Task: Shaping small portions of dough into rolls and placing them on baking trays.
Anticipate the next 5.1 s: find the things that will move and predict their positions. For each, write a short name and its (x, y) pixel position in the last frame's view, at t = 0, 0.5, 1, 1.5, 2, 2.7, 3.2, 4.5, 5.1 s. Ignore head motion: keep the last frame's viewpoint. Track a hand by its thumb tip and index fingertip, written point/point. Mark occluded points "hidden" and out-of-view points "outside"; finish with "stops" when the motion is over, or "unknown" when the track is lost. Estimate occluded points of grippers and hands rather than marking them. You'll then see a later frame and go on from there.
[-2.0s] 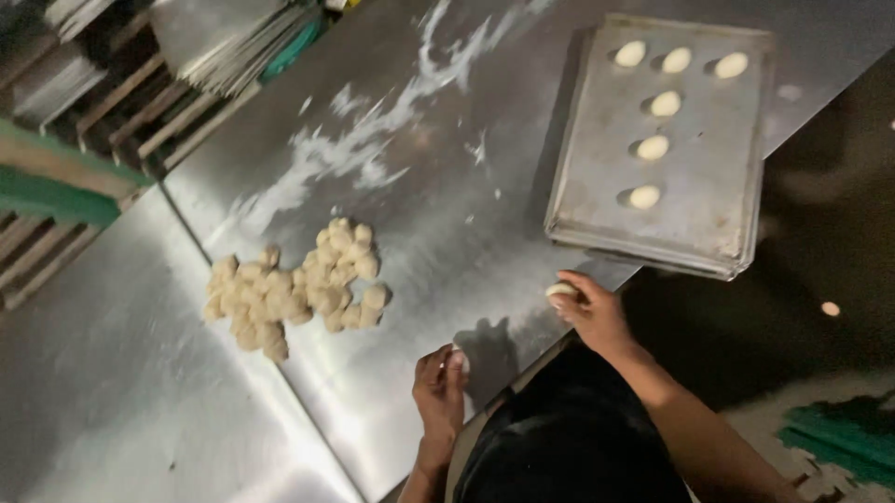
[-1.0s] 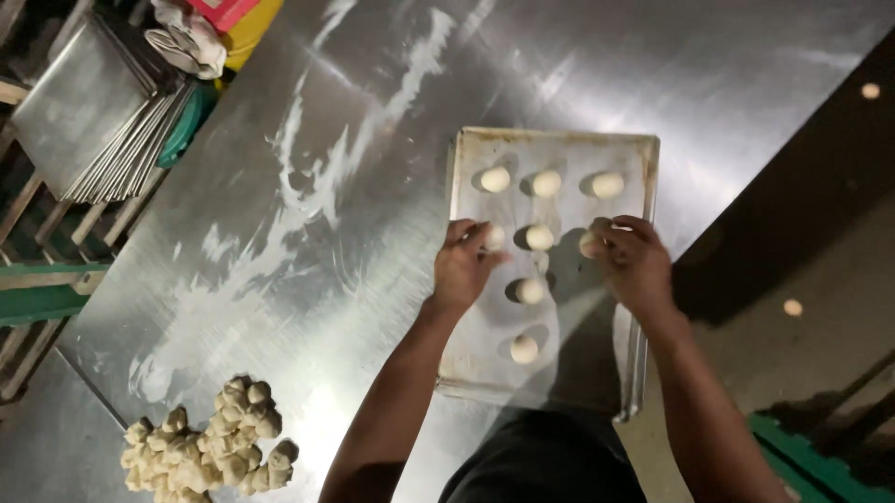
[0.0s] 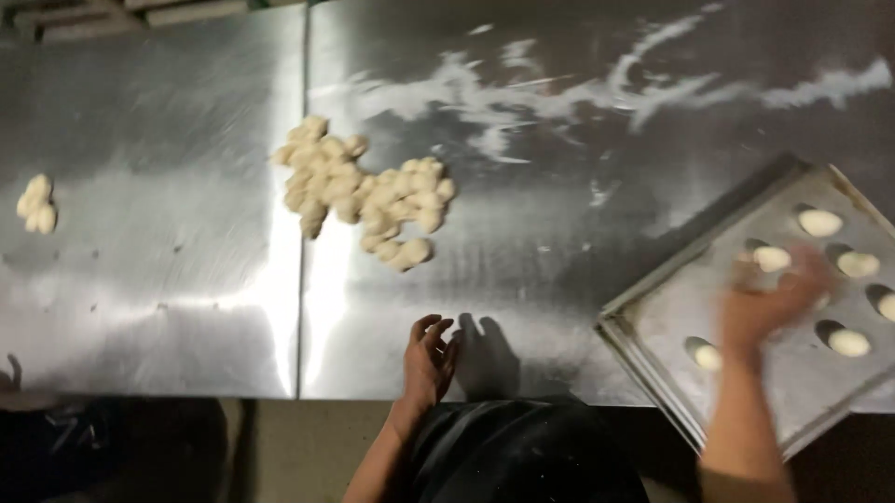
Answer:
dough ball: hidden (350, 194) (359, 187) (346, 332) (409, 343) (432, 293) (347, 350) (434, 307) (391, 309)
dough ball: (417, 250) (428, 246) (548, 341) (553, 352) (493, 332) (512, 278) (566, 372) (532, 292) (554, 323)
left hand: (455, 340)/(452, 322) (382, 322)/(378, 301) (381, 207)/(383, 191) (377, 338)/(370, 324) (435, 354)/(433, 330) (460, 298)/(461, 283) (373, 354)/(371, 331) (457, 315)/(460, 297) (410, 311)/(414, 297)
right hand: (750, 261)/(795, 254) (426, 254)/(433, 232) (540, 334)/(553, 325) (532, 348)/(540, 341) (482, 324)/(482, 313) (499, 270)/(503, 261) (552, 364)/(556, 347) (527, 283)/(531, 271) (552, 317)/(559, 298)

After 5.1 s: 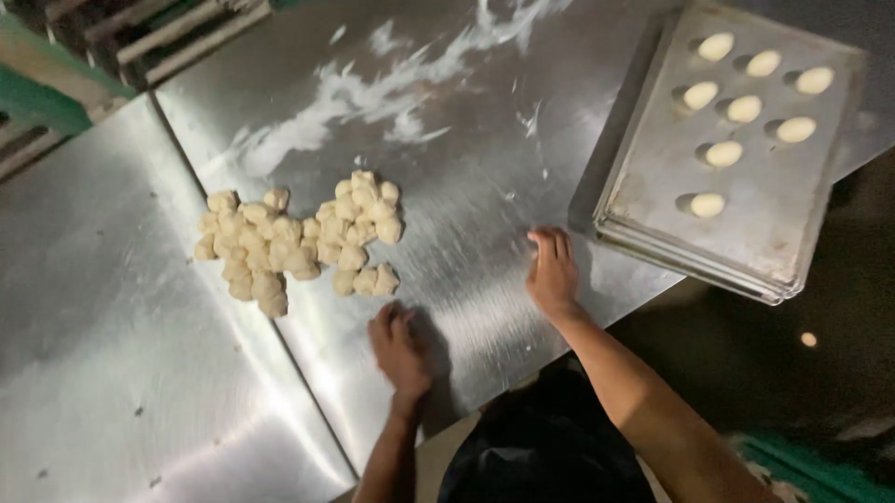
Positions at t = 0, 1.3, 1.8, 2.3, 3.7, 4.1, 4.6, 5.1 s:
dough ball: (397, 333) (676, 132) (682, 130) (676, 121) stops
dough ball: (544, 254) (789, 160) (773, 161) (772, 151) stops
dough ball: hidden hidden hidden hidden (368, 398) (406, 295) (387, 397) (409, 278)
dough ball: hidden hidden hidden hidden (580, 300) (500, 232) (548, 300) (475, 224)
left hand: (413, 328)/(408, 313) (665, 150)/(662, 126) (660, 159)/(664, 127) (487, 313)/(471, 294) (380, 393)/(384, 371) (430, 286)/(423, 273) (403, 390)/(401, 366) (426, 269)/(420, 255)
right hand: (536, 256)/(533, 234) (766, 171)/(789, 156) (754, 177)/(771, 161) (614, 204)/(619, 186) (552, 302)/(557, 291) (469, 235)/(478, 230) (525, 303)/(525, 293) (455, 221)/(454, 209)

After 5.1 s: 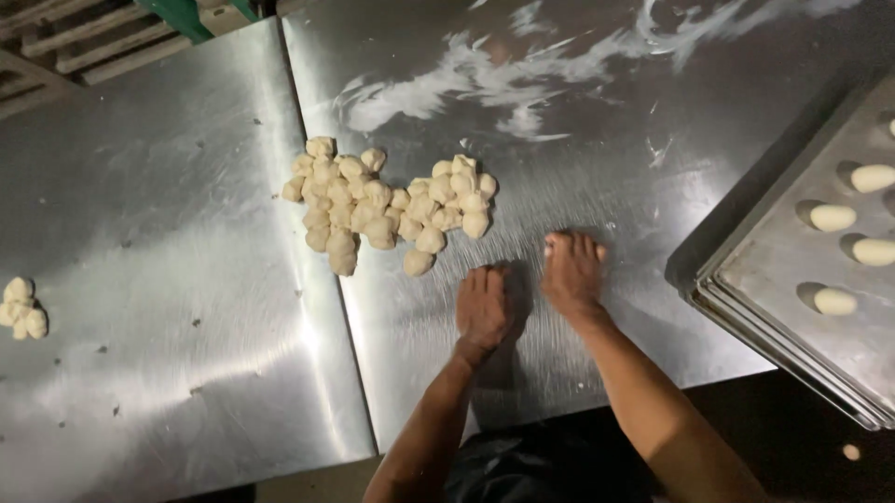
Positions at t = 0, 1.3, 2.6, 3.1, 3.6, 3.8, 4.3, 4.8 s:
dough ball: (873, 177) (873, 177) (873, 177) (873, 177) (825, 168) (849, 169) (873, 160) outside
dough ball: (482, 293) (458, 373) (762, 265) (784, 245) stops
dough ball: (569, 258) (621, 337) outside outside stops
left hand: (505, 291)/(502, 275) (473, 365)/(477, 352) (748, 276)/(754, 247) (769, 249)/(772, 217) (807, 183)/(800, 165) (821, 182)/(833, 155) outside outside
right hand: (549, 250)/(551, 237) (600, 332)/(601, 319) outside (893, 317)/outside outside outside outside outside

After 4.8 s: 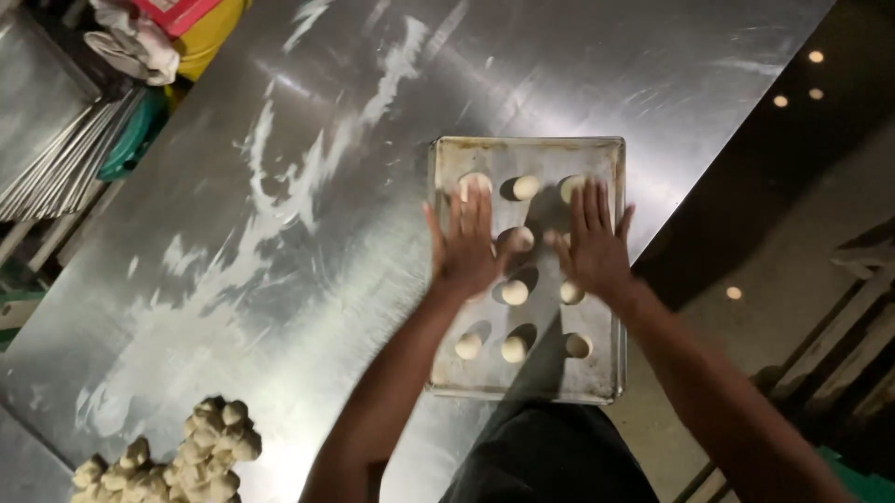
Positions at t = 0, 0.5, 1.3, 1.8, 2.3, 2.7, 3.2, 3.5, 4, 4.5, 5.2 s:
dough ball: (463, 234) (461, 232) (461, 232) (461, 232) (463, 220) (466, 217) (471, 208) (543, 232) outside outside hidden
dough ball: (569, 234) (570, 230) (570, 230) (570, 230) (572, 214) (581, 210) (596, 221) (686, 261) outside hidden hidden
dough ball: (573, 189) (573, 189) (573, 189) (573, 189) (560, 157) (565, 146) (582, 149) (683, 175) outside hidden hidden
dough ball: (463, 279) (463, 279) (463, 279) (463, 279) (454, 265) (457, 256) (460, 245) (518, 275) (825, 494) outside hidden
dough ball: (572, 292) (572, 292) (572, 292) (572, 292) (556, 257) (565, 245) (579, 251) (654, 292) outside outside hidden
dough ball: (468, 345) (468, 345) (468, 345) (468, 345) (451, 319) (457, 307) (453, 302) (504, 337) (730, 485) outside hidden
dough ball: (575, 345) (575, 345) (575, 345) (575, 345) (560, 306) (570, 292) (579, 300) (644, 346) outside outside hidden
metal baking tray: (527, 268) (527, 268) (527, 268) (507, 272) (490, 241) (487, 219) (490, 220) (553, 245) outside outside hidden
left hand: (520, 237)/(481, 187) (519, 306)/(480, 254) (553, 313)/(510, 252) (426, 340)/(404, 336) (410, 325)/(397, 347) (409, 323)/(400, 334) (420, 315)/(421, 295) (456, 340)/(454, 317) (720, 498)/(716, 477) (816, 458)/(798, 449) (624, 453)/(611, 449)
right hand: (549, 236)/(575, 188) (536, 297)/(573, 251) (467, 183)/(499, 136) (599, 321)/(606, 306) (585, 344)/(602, 343) (588, 327)/(609, 331) (595, 344)/(588, 329) (664, 413)/(677, 388) outside outside outside

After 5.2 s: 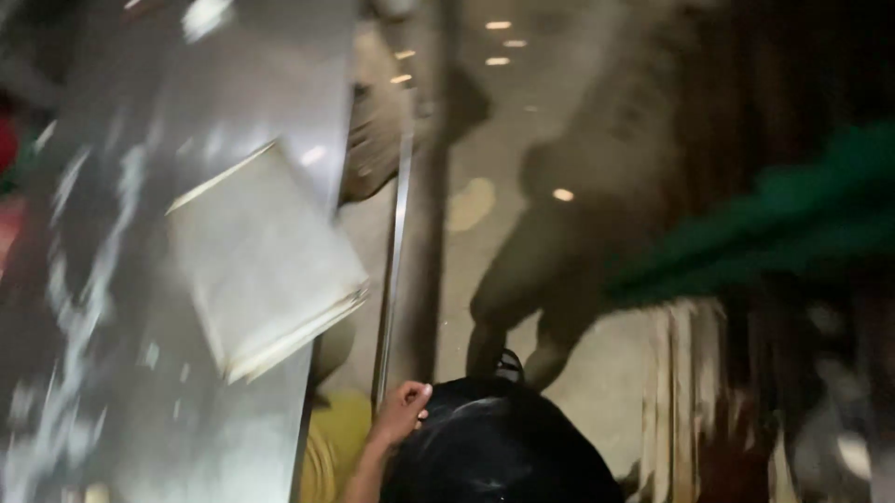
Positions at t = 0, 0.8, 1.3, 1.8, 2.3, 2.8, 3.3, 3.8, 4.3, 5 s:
dough ball: hidden (107, 499) (107, 499) (110, 484) (200, 485) (244, 466) outside (230, 436) (275, 488) (202, 462)
left hand: (427, 386)/(427, 391) outside outside outside outside outside outside outside outside outside
right hand: (694, 446)/(692, 434) (447, 413)/(450, 407) outside outside outside outside outside (145, 495)/(140, 481) outside outside

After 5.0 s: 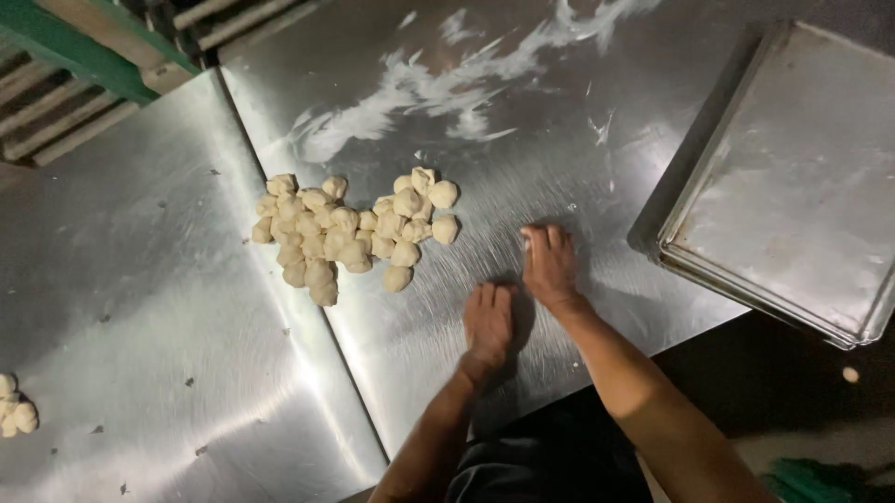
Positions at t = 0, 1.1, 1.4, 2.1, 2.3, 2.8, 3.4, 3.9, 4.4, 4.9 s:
dough ball: (489, 307) (460, 371) (440, 305) (544, 329) (658, 254) (831, 118) (830, 113) (830, 113) (830, 113) hidden
dough ball: (544, 249) (578, 312) (574, 249) (650, 301) (754, 309) (885, 273) outside (873, 119) (830, 135) (784, 153)
dough ball: (396, 278) (396, 278) (396, 278) (396, 278) (396, 278) (396, 278) (396, 278) (396, 278) (396, 278) (361, 272)
dough ball: (445, 229) (445, 229) (445, 229) (445, 229) (445, 229) (445, 229) (445, 229) (445, 229) (445, 229) (427, 235)
left hand: (508, 305)/(511, 292) (479, 373)/(483, 356) (459, 313)/(454, 281) (542, 333)/(537, 315) (662, 269)/(653, 239) (820, 135)/(826, 107) (738, 174)/(735, 133) (555, 326)/(532, 312) (446, 354)/(431, 343) (386, 268)/(368, 263)
right hand: (529, 243)/(526, 228) (558, 310)/(551, 291) (567, 247)/(566, 218) (626, 308)/(631, 286) (714, 324)/(725, 304) (830, 305)/(839, 289) (807, 181)/(832, 165) (803, 156)/(819, 142) (738, 150)/(770, 121) (424, 248)/(419, 223)

